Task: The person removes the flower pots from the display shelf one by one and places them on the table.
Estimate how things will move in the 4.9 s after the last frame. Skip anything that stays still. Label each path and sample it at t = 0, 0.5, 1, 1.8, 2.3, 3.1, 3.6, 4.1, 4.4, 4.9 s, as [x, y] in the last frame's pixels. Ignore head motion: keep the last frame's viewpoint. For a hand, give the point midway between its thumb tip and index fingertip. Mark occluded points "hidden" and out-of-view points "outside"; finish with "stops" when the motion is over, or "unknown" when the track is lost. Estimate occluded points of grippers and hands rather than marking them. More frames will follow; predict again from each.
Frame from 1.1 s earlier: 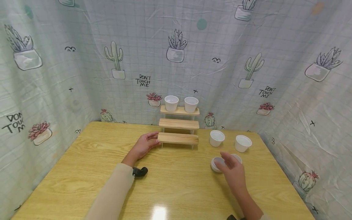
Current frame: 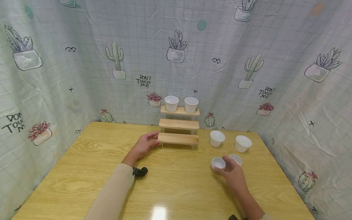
small round white flower pot: [218, 164] [216, 164] [216, 164] [216, 164] [216, 164] [214, 163] [208, 160] [204, 156] [202, 155] [199, 153]
right hand: [218, 162] [215, 163] [214, 164] [215, 164] [214, 164] [212, 163] [206, 159] [202, 155] [201, 154] [197, 151]

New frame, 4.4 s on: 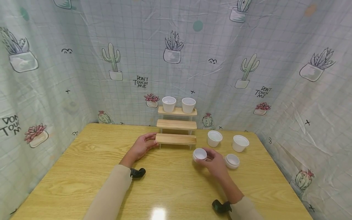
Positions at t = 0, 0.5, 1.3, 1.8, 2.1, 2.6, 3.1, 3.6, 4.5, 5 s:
small round white flower pot: [200, 155] [197, 153] [191, 149] [186, 145] [184, 143] [181, 141] [178, 136] [175, 131] [171, 125] [170, 122]
right hand: [198, 154] [195, 151] [189, 148] [186, 145] [183, 143] [180, 140] [176, 136] [174, 130] [170, 124] [169, 121]

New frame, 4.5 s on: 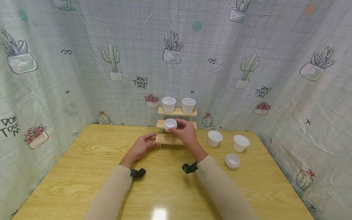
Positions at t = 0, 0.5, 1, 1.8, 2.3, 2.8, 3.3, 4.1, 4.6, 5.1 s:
right hand: [169, 124] [169, 122] [168, 121] [167, 120] [167, 120] [169, 120] [176, 123] [196, 139] [216, 149] [233, 157]

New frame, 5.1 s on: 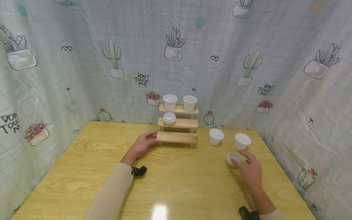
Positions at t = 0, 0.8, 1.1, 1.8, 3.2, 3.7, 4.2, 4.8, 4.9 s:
small round white flower pot: [234, 159] [233, 159] [233, 159] [233, 160] [219, 155] [213, 151] [209, 147] [202, 139] [201, 138]
right hand: [235, 155] [233, 159] [232, 160] [232, 159] [218, 155] [212, 151] [209, 147] [202, 139] [201, 137]

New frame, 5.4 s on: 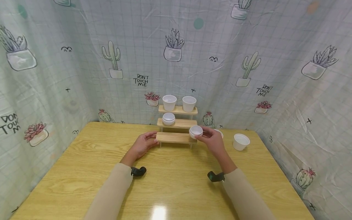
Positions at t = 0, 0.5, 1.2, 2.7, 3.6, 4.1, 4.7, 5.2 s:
small round white flower pot: [196, 132] [192, 125] [189, 120] stops
right hand: [196, 132] [192, 125] [189, 120] [194, 122] [214, 131] [218, 133] [216, 134] [216, 135]

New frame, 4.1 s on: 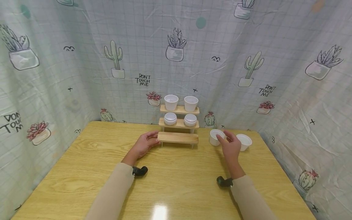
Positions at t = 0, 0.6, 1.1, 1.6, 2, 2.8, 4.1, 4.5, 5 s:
wide-rimmed white flower pot: [217, 137] [217, 138] [217, 138] [217, 138] [216, 138] [215, 139] [206, 140] [199, 140] [193, 139]
right hand: [220, 133] [218, 134] [218, 135] [217, 136] [216, 136] [216, 137] [206, 138] [200, 138] [193, 137]

